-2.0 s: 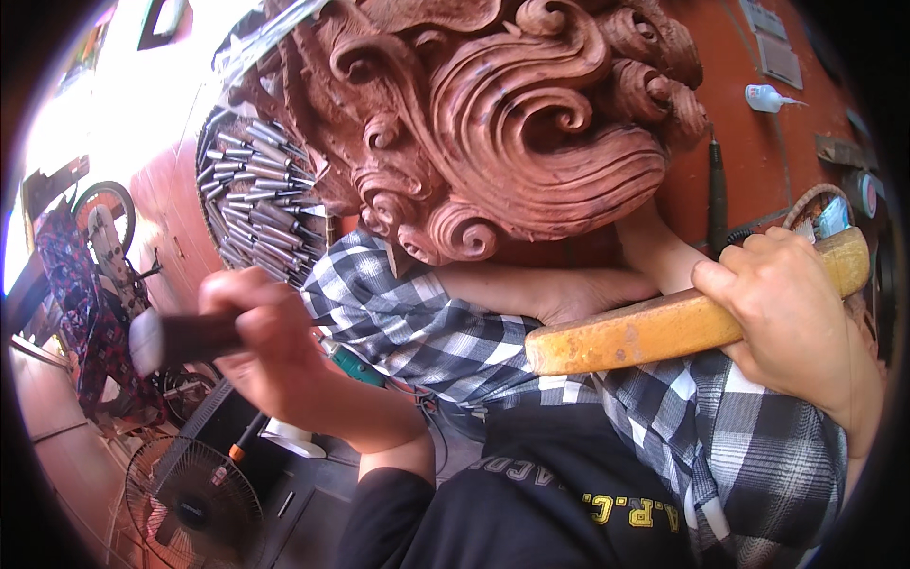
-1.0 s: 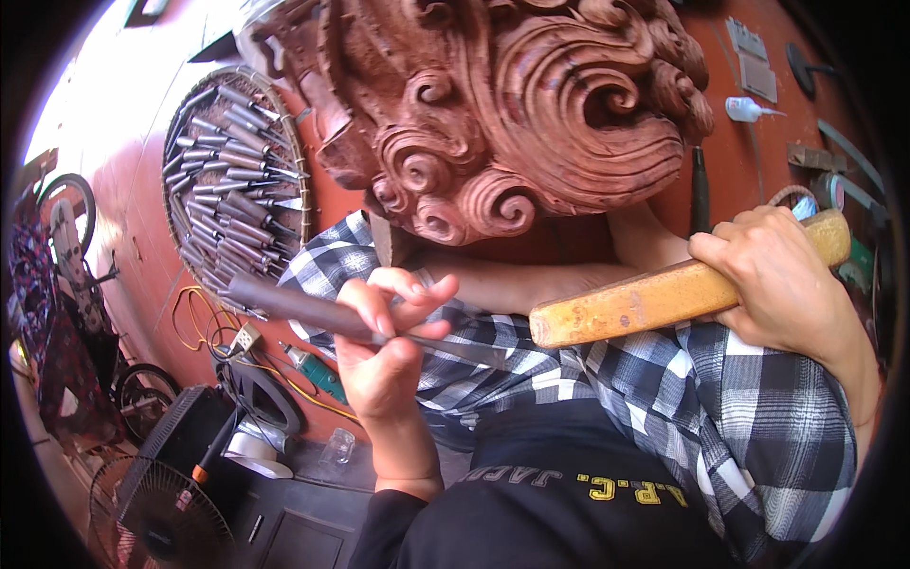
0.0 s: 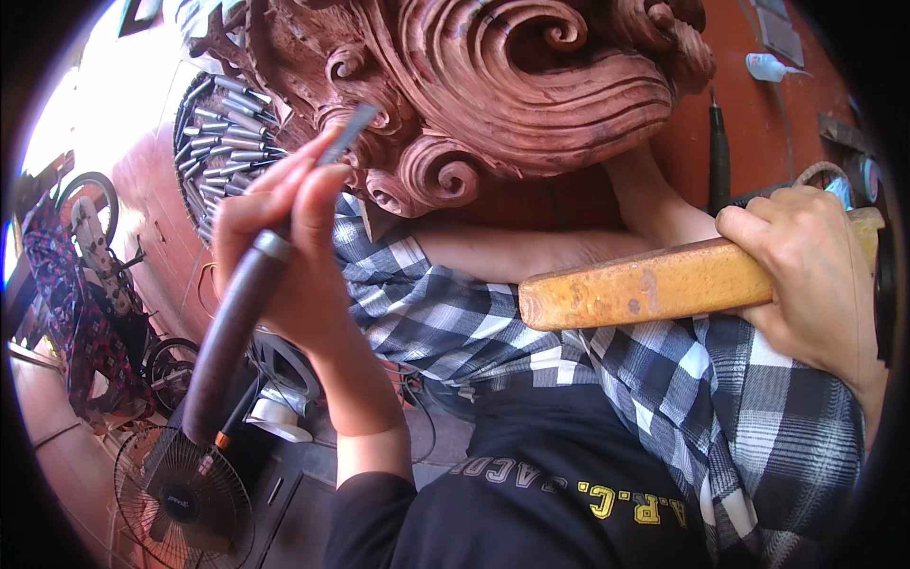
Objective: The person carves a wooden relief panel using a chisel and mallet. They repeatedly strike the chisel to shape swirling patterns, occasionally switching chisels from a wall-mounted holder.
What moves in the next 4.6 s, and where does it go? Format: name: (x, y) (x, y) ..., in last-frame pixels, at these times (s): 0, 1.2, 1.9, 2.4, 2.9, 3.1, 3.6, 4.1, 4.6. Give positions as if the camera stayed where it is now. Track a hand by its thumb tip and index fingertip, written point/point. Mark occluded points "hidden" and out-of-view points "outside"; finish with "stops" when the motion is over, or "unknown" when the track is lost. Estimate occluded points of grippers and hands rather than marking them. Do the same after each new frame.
chisel with dark wooden handle: (270, 246) (201, 112) (194, 91) (198, 70) (234, 31) (255, 29) (252, 44) (279, 73) (266, 264)
yellow-brown wooden mallet bar: (704, 276) (714, 287) (712, 15) hidden hidden hidden hidden hidden (676, 301)
left hand: (331, 163)/(289, 187) (280, 71)/(264, 71) (303, 48)/(285, 65) (330, 35)/(312, 54) (337, 31)/(315, 47) (337, 36)/(312, 51) (343, 42)/(306, 52) (349, 51)/(320, 59) (315, 165)/(281, 204)
right hand: (742, 299)/(749, 249) (748, 299)/(750, 261) (818, 216)/(821, 99) unknown

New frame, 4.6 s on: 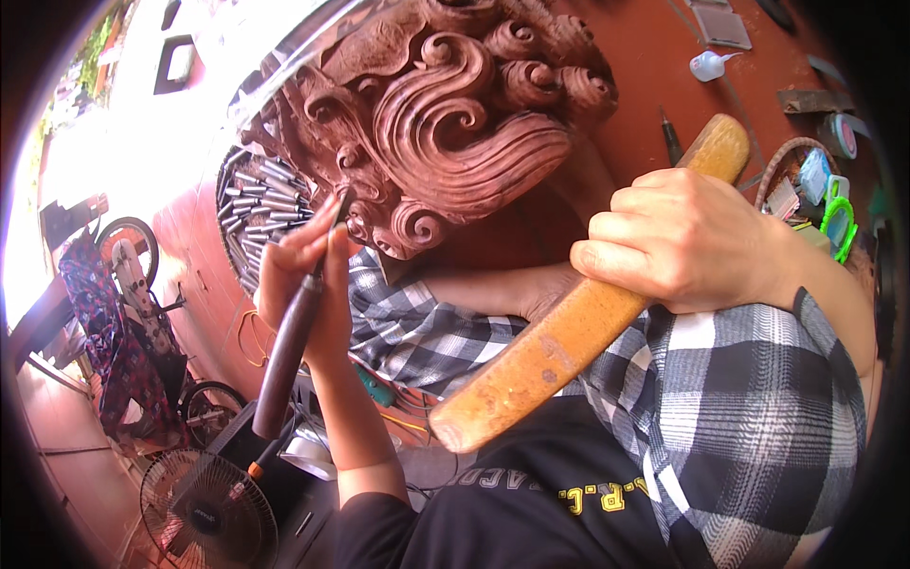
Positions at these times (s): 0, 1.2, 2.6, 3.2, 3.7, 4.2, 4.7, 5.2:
chisel with dark wooden handle: (309, 292) (335, 259) (359, 251) (247, 352) (335, 317) (357, 279) (380, 275) (396, 274)
yellow-brown wooden mallet bar: (604, 299) (572, 361) (637, 374) (662, 321) (648, 308) (652, 310) (646, 324) (671, 352)
left hand: (340, 228)/(318, 253) (352, 190)/(340, 213) (364, 178)/(356, 201) (219, 373)/(237, 310) (288, 442)/(374, 381) (339, 359)/(377, 328) (400, 348)/(403, 318) (431, 333)/(425, 312)
right hand: (614, 283)/(599, 253) (609, 297)/(562, 247) (636, 287)/(634, 273) (666, 307)/(658, 293) (652, 291)/(644, 265) (668, 305)/(651, 269) (650, 320)/(633, 282) (642, 312)/(651, 294)

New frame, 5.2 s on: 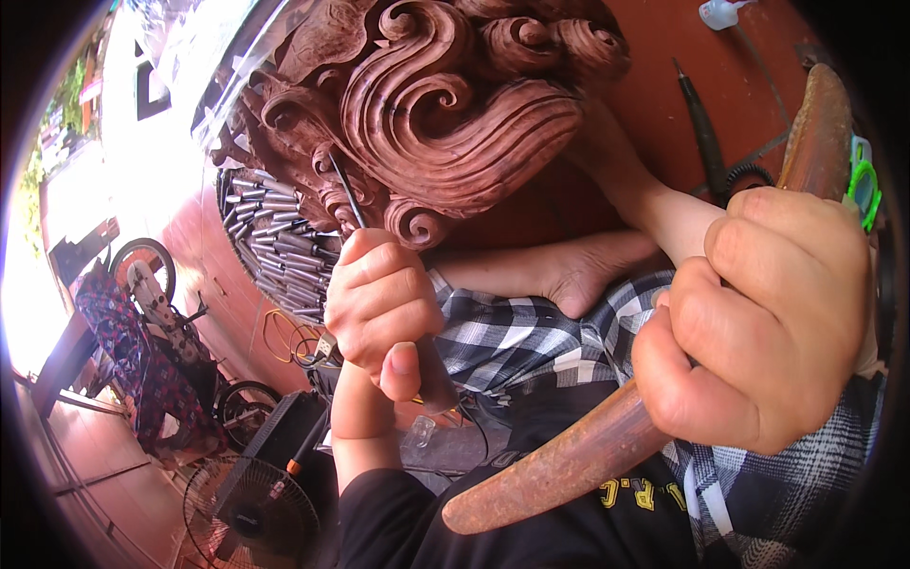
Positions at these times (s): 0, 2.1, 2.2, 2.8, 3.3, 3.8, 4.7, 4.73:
chisel with dark wooden handle: (390, 287) (378, 340) (359, 317) (382, 291) (387, 289) (414, 267) (388, 272) (392, 270)
yellow-brown wooden mallet bar: (697, 377) (672, 339) (675, 324) (682, 315) (692, 327) (682, 256) (710, 288) (728, 301)
left hand: (431, 354)/(428, 320) (269, 350)/(304, 398) (402, 413)/(407, 363) (405, 369)/(420, 322) (412, 353)/(421, 309) (457, 286)/(455, 280) (424, 281)/(433, 287) (431, 279)/(434, 284)
right hand: (666, 322)/(677, 313) (689, 301)/(674, 283) (683, 302)/(672, 286) (688, 293)/(676, 273) (714, 258)/(711, 226) (718, 190)/(716, 148) (719, 150)/(744, 151) (718, 153)/(743, 152)

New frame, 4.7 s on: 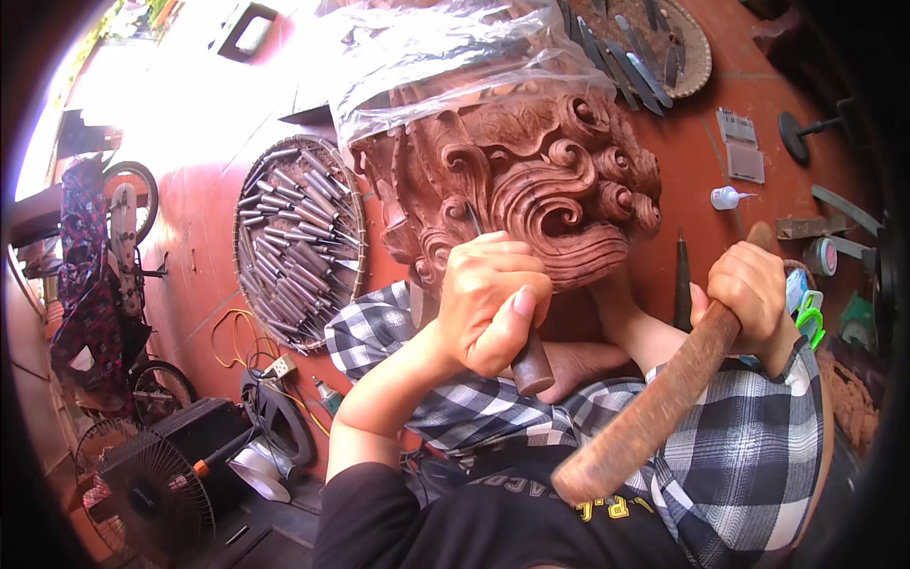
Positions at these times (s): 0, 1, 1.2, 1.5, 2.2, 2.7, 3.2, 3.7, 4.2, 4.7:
chisel with dark wooden handle: (503, 299) (451, 292) (463, 266) (459, 276) (450, 294) (445, 306) (574, 269) (568, 245) (554, 244) (595, 347)
yellow-brown wooden mallet bar: (687, 370) (643, 371) (635, 359) (645, 253) (645, 198) (623, 217) (759, 208) (741, 214) (771, 289) (771, 292)
left hand: (542, 310)/(520, 320) (413, 330)/(460, 333) (410, 251)/(464, 295) (450, 153)/(457, 167) (449, 150)/(422, 104) (487, 258)/(471, 251) (623, 268)/(603, 273) (625, 229)/(602, 249) (575, 205)/(582, 237) (650, 463)/(634, 395)
right hand: (695, 287)/(710, 286) (672, 345)/(667, 315) (674, 335)/(675, 296) (688, 281)/(705, 213) (686, 244)/(708, 181) (677, 250)/(687, 194) (723, 271)/(728, 205) (717, 277)/(723, 228) (731, 269)/(745, 264) (707, 292)/(718, 268)

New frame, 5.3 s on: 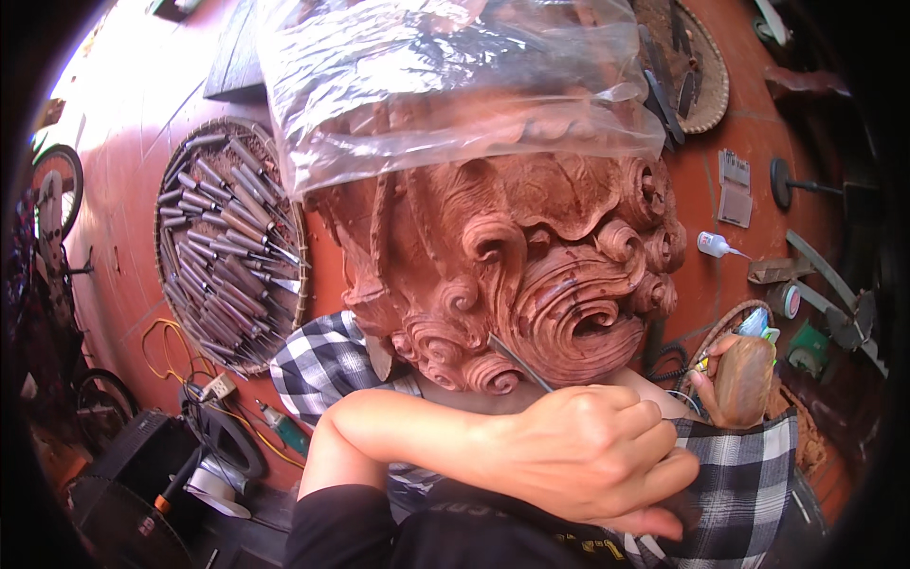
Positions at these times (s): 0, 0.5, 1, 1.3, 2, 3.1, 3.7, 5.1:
chisel with dark wooden handle: (594, 434) (562, 429) (532, 406) (543, 373) (549, 410) (611, 372) (630, 321) (617, 337)
yellow-brown wooden mallet bar: (742, 377) (691, 384) (701, 372) (684, 358) (693, 369) (756, 341) (803, 361) (761, 354)
left hand: (657, 517)/(659, 462) (611, 494)/(585, 469) (584, 464)/(553, 444) (595, 437)/(560, 419) (604, 472)/(576, 447) (704, 401)/(646, 393) (722, 287)/(666, 322) (721, 370)/(656, 353)
right hand: (690, 380)/(712, 353) (662, 384)/(678, 351) (664, 387)/(675, 353) (657, 391)/(668, 351) (662, 399)/(686, 345) (683, 368)/(708, 337) (726, 367)/(749, 336) (704, 358)/(726, 330)

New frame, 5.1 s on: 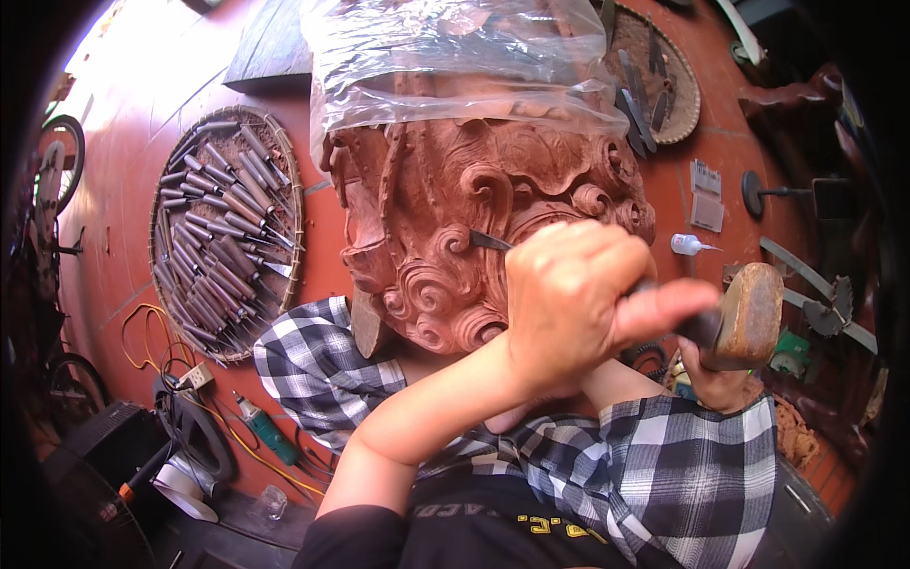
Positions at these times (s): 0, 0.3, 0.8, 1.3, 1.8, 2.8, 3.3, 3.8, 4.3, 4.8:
chisel with dark wooden handle: (597, 280) (620, 314) (612, 213) (620, 368) (544, 432) (465, 465) (508, 446) (539, 434) (186, 210) hidden
yellow-brown wooden mallet bar: (739, 324) (757, 315) (774, 294) (767, 301) (690, 342) (689, 328) (682, 329) (682, 324) (683, 304) (693, 303)
left hand: (698, 303)/(635, 294) (703, 317)/(645, 324) (676, 155)/(625, 219) (720, 425)/(674, 383) (588, 455)/(574, 429) (513, 490)/(504, 450) (539, 476)/(535, 451) (576, 455)/(566, 434) (204, 195)/(202, 212) (219, 247)/(218, 246)
right hand: (684, 334)/(703, 306) (683, 339)/(704, 311) (694, 328)/(711, 299) (694, 330)/(719, 303) (645, 351)/(664, 320) (638, 331)/(648, 305) (628, 340)/(637, 305) (629, 332)/(638, 298) (644, 321)/(650, 288) (647, 319)/(654, 284)

